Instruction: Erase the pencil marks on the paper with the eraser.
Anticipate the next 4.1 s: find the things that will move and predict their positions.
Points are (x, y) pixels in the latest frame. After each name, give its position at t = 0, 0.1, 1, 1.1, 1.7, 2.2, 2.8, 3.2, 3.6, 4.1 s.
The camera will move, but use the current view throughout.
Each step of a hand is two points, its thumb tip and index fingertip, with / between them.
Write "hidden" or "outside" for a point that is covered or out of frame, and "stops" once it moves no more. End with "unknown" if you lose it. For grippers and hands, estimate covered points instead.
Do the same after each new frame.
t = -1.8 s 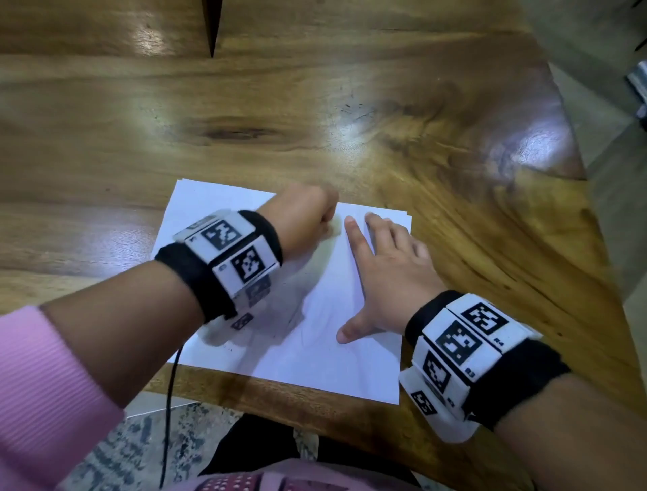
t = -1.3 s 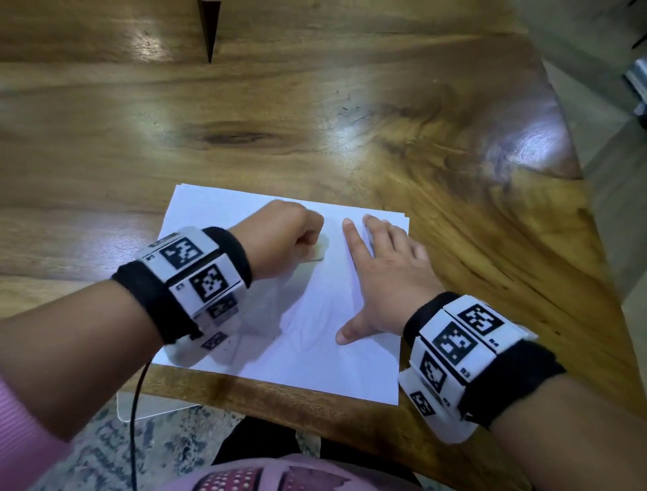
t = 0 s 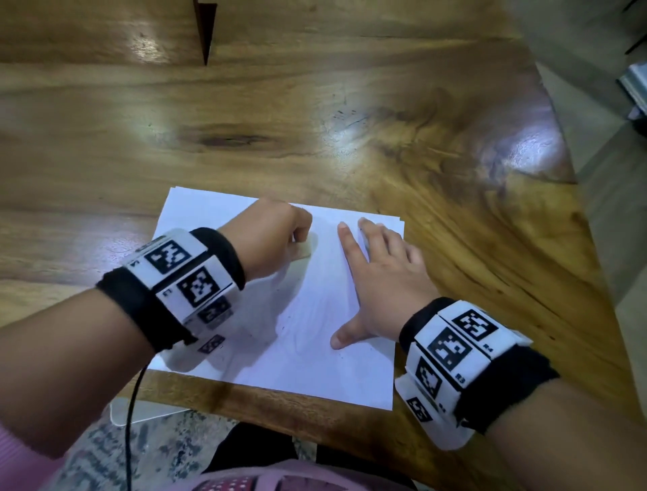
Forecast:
small white eraser: (300, 249) (305, 230) (313, 266) (324, 248) (335, 289) (337, 298) (322, 320) (334, 266) (345, 312) (335, 336)
left hand: (301, 238)/(301, 240) (305, 222)/(308, 220) (316, 258)/(312, 266) (323, 235)/(322, 238) (332, 279)/(323, 287) (324, 289)/(319, 297) (322, 310)/(317, 313) (336, 254)/(339, 250) (342, 298)/(338, 305) (327, 319)/(326, 324)
right hand: (327, 342)/(341, 218) (327, 342)/(340, 219) (326, 343)/(342, 218) (326, 345)/(345, 218) (327, 345)/(356, 218) (325, 342)/(355, 215) (360, 307)/(384, 285) (351, 331)/(355, 238) (353, 334)/(362, 229) (351, 341)/(361, 229)

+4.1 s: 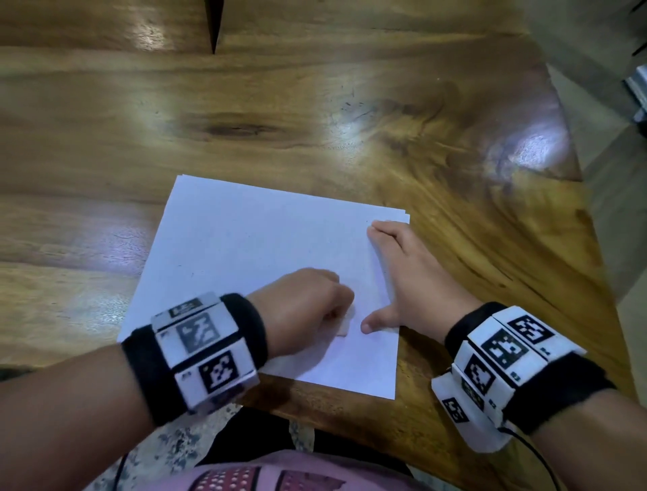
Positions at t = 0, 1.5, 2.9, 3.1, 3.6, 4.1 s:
small white eraser: (340, 325) (314, 336) (301, 342) (308, 252) (308, 268) (295, 296)
left hand: (332, 308)/(330, 314) (319, 327)/(299, 339) (298, 334)/(292, 338) (309, 247)/(303, 245) (311, 264)/(303, 270) (295, 292)/(281, 298)
right hand: (355, 331)/(366, 221) (326, 347)/(334, 236) (322, 354)/(332, 236) (314, 346)/(330, 229) stops

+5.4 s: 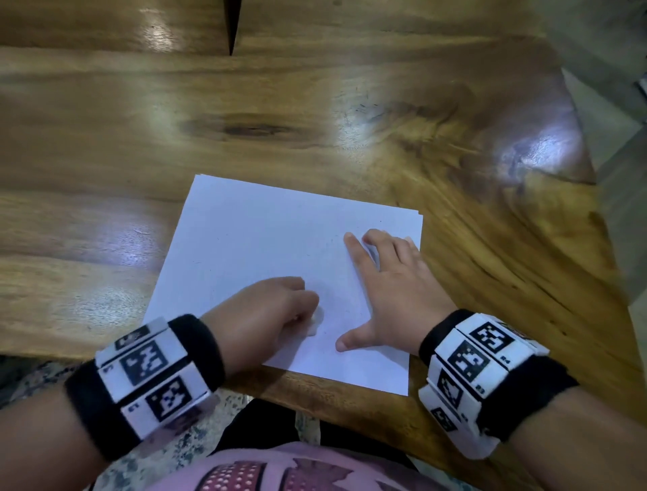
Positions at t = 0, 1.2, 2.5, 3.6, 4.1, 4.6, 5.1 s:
small white eraser: (309, 325) (324, 263) (334, 320) (340, 301) (366, 306) (358, 324) (335, 353)
left hand: (307, 322)/(295, 327) (328, 262)/(315, 260) (329, 310)/(324, 315) (332, 296)/(330, 303) (356, 298)/(357, 305) (352, 316)/(346, 329) (322, 341)/(322, 352)
right hand: (328, 344)/(346, 228) (345, 280)/(342, 209) (385, 324)/(376, 223) (380, 340)/(377, 223) (379, 338)/(374, 228) stops

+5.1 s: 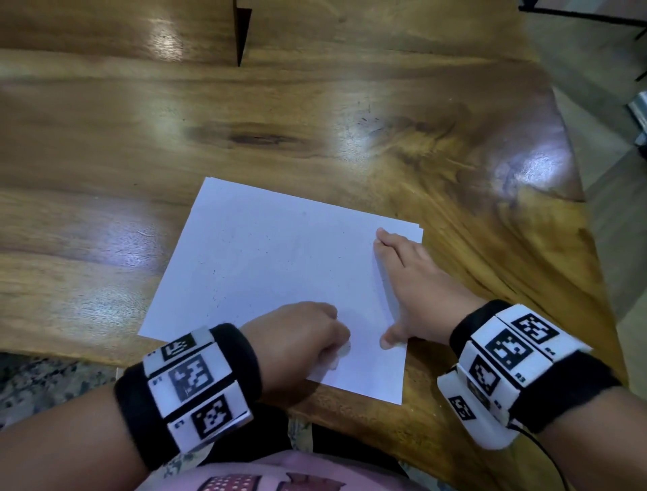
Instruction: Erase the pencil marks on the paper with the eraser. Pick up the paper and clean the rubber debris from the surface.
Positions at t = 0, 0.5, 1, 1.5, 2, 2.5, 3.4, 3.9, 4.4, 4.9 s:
small white eraser: (333, 357) (336, 318) (304, 220) (313, 172) stops
white paper sheets: (293, 284) (293, 284) (293, 284) (293, 284) (293, 284) (292, 283) (291, 282) (291, 282) (288, 278) (261, 278)
left hand: (320, 345)/(320, 356) (320, 312)/(323, 320) (306, 211)/(303, 207) (286, 163)/(288, 145) (223, 256)/(174, 233) (204, 249)/(173, 249) (195, 245)/(181, 249) (198, 242)/(189, 237) (192, 245)/(208, 233) (160, 259)/(175, 246)
right hand: (375, 343)/(371, 236) (375, 342)/(371, 234) (371, 340)/(372, 230) (369, 329)/(375, 229) (369, 291)/(412, 248) (369, 290)/(410, 249) (369, 291)/(411, 247) (368, 292)/(412, 247) (370, 290)/(412, 243) (372, 260)/(380, 248)

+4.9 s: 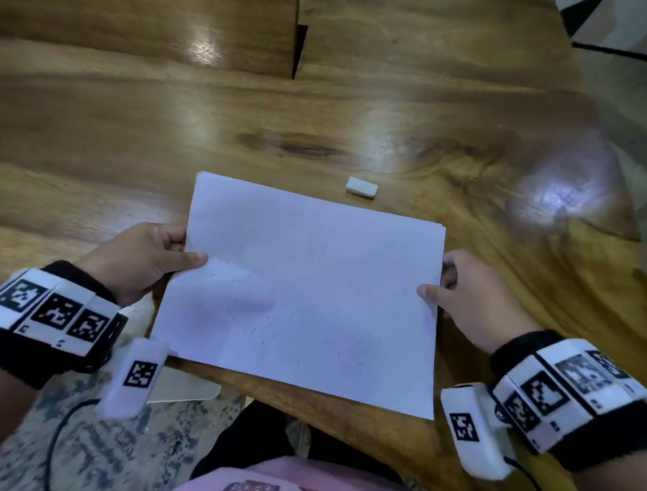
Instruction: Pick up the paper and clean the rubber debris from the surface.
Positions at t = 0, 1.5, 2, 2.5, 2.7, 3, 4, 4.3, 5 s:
white paper sheets: (308, 290) outside (99, 453) (121, 440) (119, 432) (107, 436) (111, 423) (108, 418) (108, 427)
left hand: (208, 260)/(224, 249) outside outside (66, 486)/(69, 487) (73, 478)/(79, 473) (76, 464)/(80, 460) (87, 445)/(94, 445) (85, 446)/(96, 443) (80, 445)/(92, 440)
right hand: (418, 281)/(426, 270) (111, 399)/(98, 397) (172, 383)/(166, 364) (160, 389)/(165, 366) (81, 475)/(74, 444) (170, 395)/(175, 368) (127, 406)/(131, 381) (164, 394)/(176, 374) (147, 401)/(165, 397)

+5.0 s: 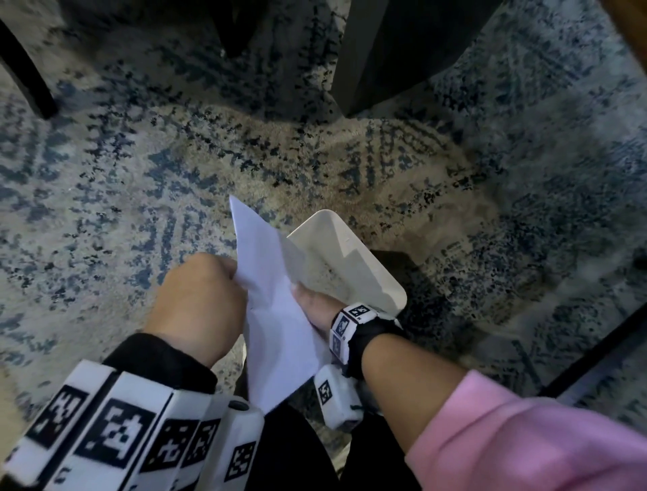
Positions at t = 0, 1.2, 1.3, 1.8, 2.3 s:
white paper sheets: (280, 306) (277, 289) (275, 291) (270, 297) (266, 291)
left hand: (233, 291)/(250, 300) (221, 286)/(229, 290) (223, 285)/(229, 292) (208, 295)/(226, 302) (203, 283)/(213, 289)
right hand: (288, 286)/(292, 292) (267, 311)/(279, 281) (301, 314)/(320, 291) (304, 278)/(323, 260) (299, 283)/(309, 258)

